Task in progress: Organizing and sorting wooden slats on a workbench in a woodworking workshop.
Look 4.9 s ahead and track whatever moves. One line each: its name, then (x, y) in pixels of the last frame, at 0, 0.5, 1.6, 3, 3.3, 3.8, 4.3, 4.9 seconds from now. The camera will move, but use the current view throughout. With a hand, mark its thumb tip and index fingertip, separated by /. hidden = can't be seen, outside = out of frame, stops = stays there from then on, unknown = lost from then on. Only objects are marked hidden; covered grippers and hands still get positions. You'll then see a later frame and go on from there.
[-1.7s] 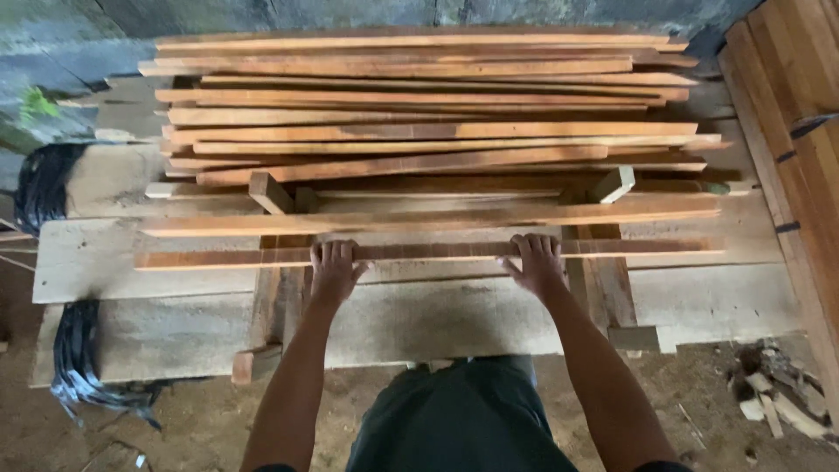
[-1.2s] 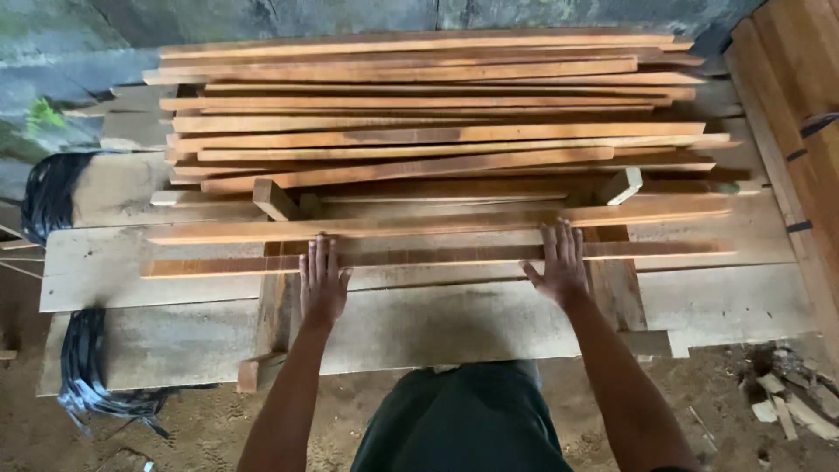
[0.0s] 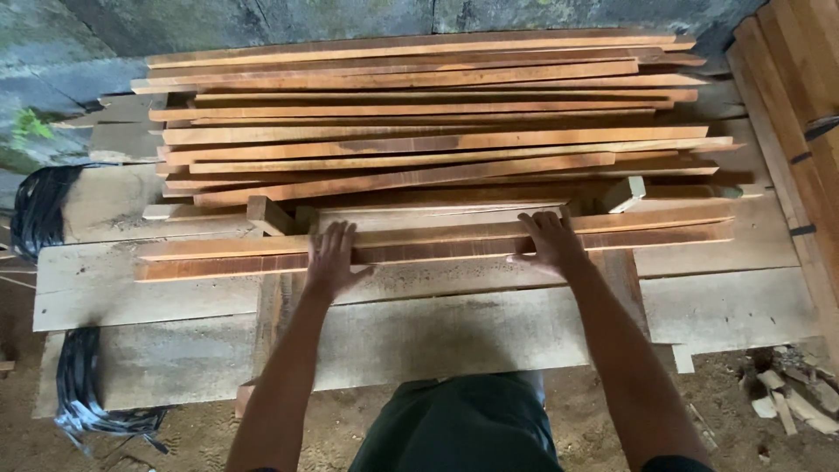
left hand: (377, 271)/(355, 221) (380, 260)/(368, 229) (379, 238)/(361, 224) (372, 227)/(361, 222) stops
right hand: (514, 260)/(518, 216) (513, 266)/(513, 218) (497, 240)/(509, 217) (492, 230)/(508, 219) stops

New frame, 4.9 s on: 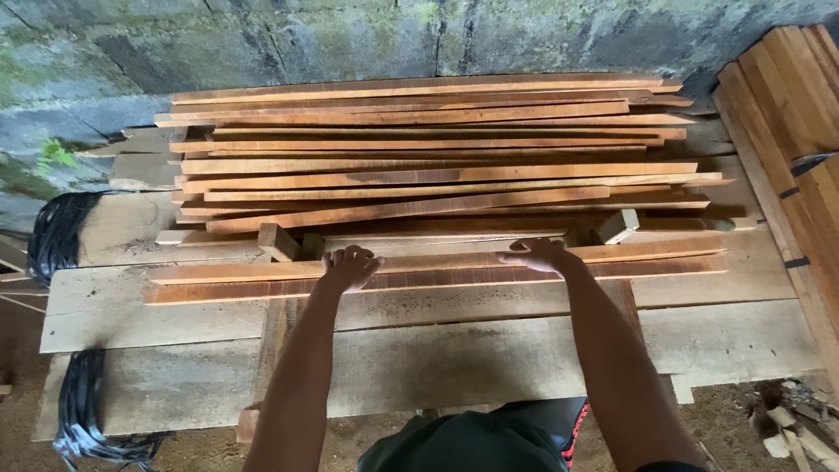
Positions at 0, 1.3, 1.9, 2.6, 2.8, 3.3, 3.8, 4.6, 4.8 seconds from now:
light orange wooden slat: (438, 262) (428, 257) (421, 263) (417, 270) (420, 270) (418, 270) (421, 271) stops
left hand: (380, 262)/(372, 255) (401, 263)/(388, 252) (406, 266)/(386, 257) (399, 269)/(384, 267) (400, 272)/(385, 268) (397, 270)/(385, 272) (401, 265)/(387, 273) (397, 276)/(389, 270) (393, 278)/(392, 268)
right hand: (499, 259)/(514, 251) (442, 275)/(462, 253) (415, 272)/(438, 259) (416, 276)/(430, 262) (417, 277)/(432, 261) (409, 275)/(430, 258) (417, 271)/(435, 261) (411, 273)/(434, 259) (419, 276)/(438, 256)

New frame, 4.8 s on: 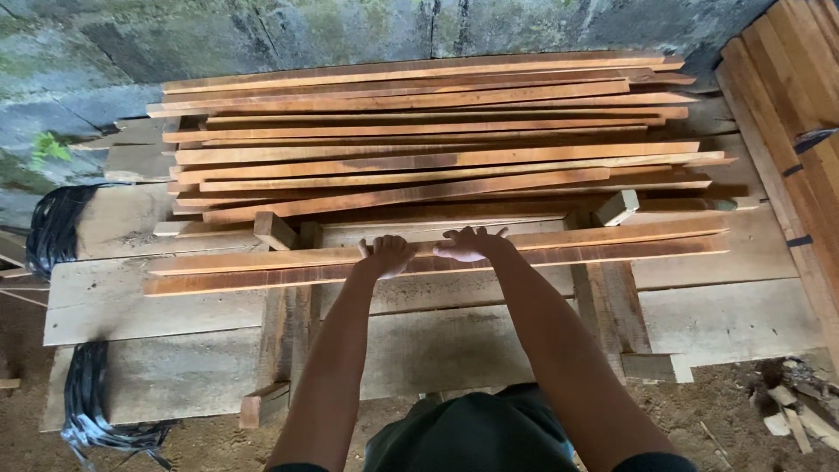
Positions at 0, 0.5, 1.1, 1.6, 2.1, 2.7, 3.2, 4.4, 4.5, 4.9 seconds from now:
light orange wooden slat: (435, 248) (435, 251) (438, 254) (437, 254) (438, 248) (452, 259) stops
long tan wooden slat: (414, 72) (414, 72) (414, 72) (414, 72) (414, 72) (414, 72) (414, 72) (427, 92) (422, 91) (425, 112)
left hand: (402, 260)/(400, 250) (411, 252)/(405, 247) (410, 259)/(404, 257) (413, 258)/(402, 256) (413, 258)/(394, 252) (392, 225)/(383, 227) (375, 167)/(367, 169) (357, 102)/(340, 91) (362, 99)/(340, 96) (361, 130)/(347, 97)
right hand: (430, 253)/(447, 235) (430, 254)/(447, 237) (427, 257)/(449, 243) (432, 259)/(449, 245) (440, 256)/(458, 251) (478, 212)/(487, 227) (495, 145)/(500, 151) (492, 91)/(506, 70) (493, 94)/(509, 75) (498, 116)/(508, 93)

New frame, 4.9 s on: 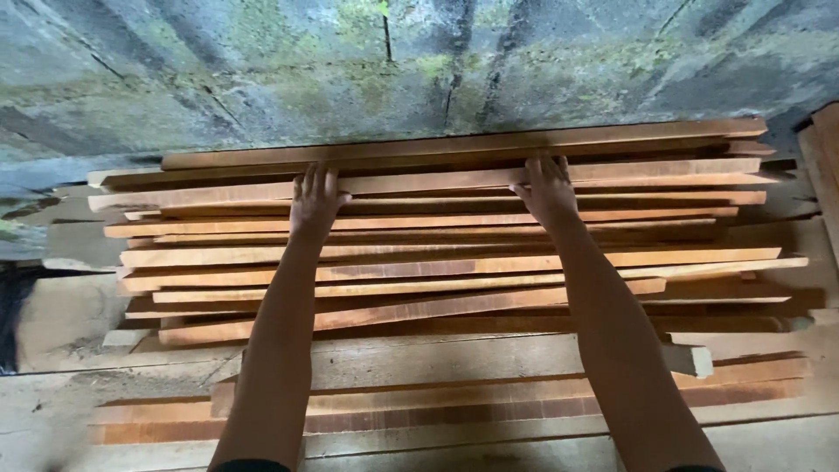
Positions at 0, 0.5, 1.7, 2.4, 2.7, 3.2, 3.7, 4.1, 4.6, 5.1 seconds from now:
long tan wooden slat: (427, 182) (427, 203) (435, 358) (449, 395) (450, 397) (450, 390) (452, 387) (452, 422) (452, 407) (453, 416)
left hand: (351, 201)/(333, 168) (333, 205)/(321, 192) (347, 397)/(315, 377) (363, 433)/(342, 406) (360, 437)/(345, 410) (358, 425)/(348, 398) (352, 421)/(344, 403) (354, 457)/(350, 437) (352, 438)/(345, 419) (400, 450)/(396, 411)
right hand: (515, 185)/(529, 163) (537, 203)/(543, 188) (583, 390)/(619, 378) (556, 421)/(586, 405) (557, 422)/(590, 414) (557, 421)/(575, 395) (573, 403)/(576, 386) (563, 442)/(568, 422) (557, 429)/(572, 405) (525, 426)/(531, 384)

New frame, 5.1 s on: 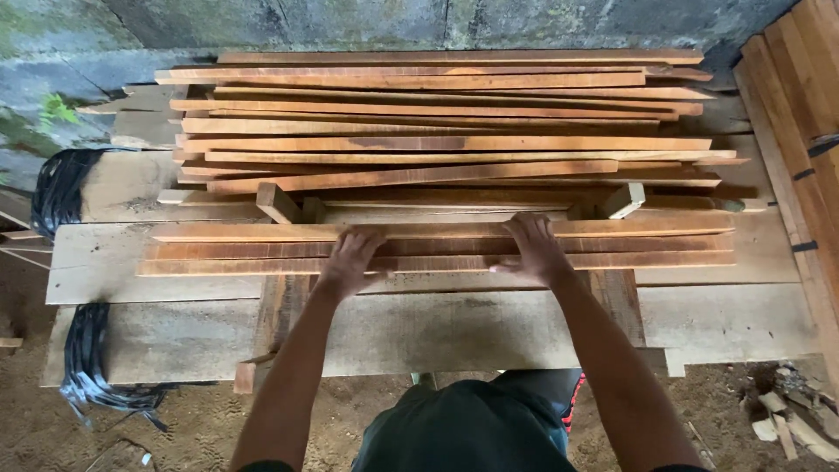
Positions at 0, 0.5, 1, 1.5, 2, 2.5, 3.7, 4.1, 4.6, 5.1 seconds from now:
dark reddish-brown wooden slat: (439, 246) (436, 244) (436, 258) (435, 275) (438, 281) (438, 281) (438, 281) (433, 276) (436, 261) (432, 261)
long tan wooden slat: (437, 264) (433, 263) (434, 275) (438, 279) (440, 248) (437, 246) stops
left hand: (391, 276)/(388, 235) (373, 257)/(384, 241) (370, 269)/(383, 257) (368, 286)/(373, 261) (368, 259)/(371, 240) (357, 246)/(360, 228) (399, 262)/(380, 234) (373, 288)/(358, 269) (374, 272)/(365, 241) (371, 277)/(367, 238)
right hand: (495, 265)/(500, 221) (512, 259)/(502, 236) (513, 276)/(508, 255) (517, 275)/(516, 257) (506, 264)/(508, 238) (522, 255)/(517, 225) (493, 265)/(504, 231) (506, 279)/(516, 257) (504, 268)/(513, 227) (510, 268)/(509, 223)

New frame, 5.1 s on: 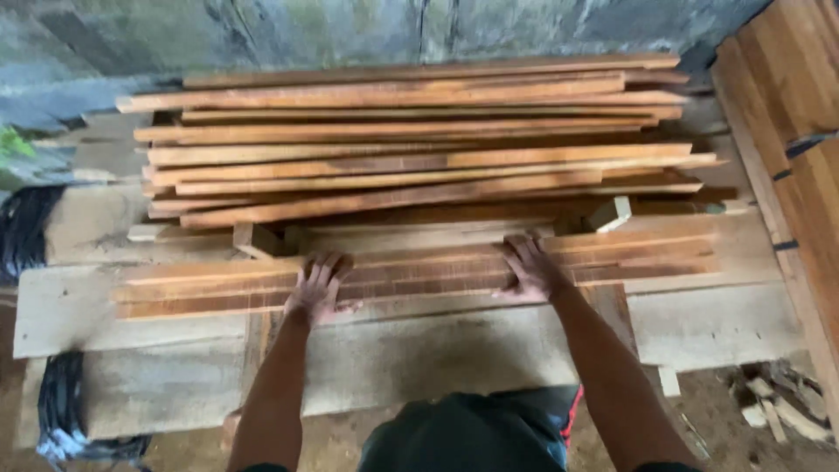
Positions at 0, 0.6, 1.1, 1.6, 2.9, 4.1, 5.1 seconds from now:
dark reddish-brown wooden slat: (419, 287) (426, 288) (427, 273) (430, 264) (427, 271) (430, 282) (432, 281)
left hand: (357, 306)/(351, 266) (345, 306)/(354, 291) (346, 285)/(347, 267) (348, 284)/(337, 252) (357, 288)/(342, 254) (366, 298)/(362, 268) (369, 244)/(352, 257)
right hand: (498, 288)/(494, 245) (505, 287)/(503, 272) (500, 271)/(505, 253) (496, 273)/(509, 236) (502, 273)/(514, 243) (500, 283)/(503, 244) (474, 235)/(495, 256)

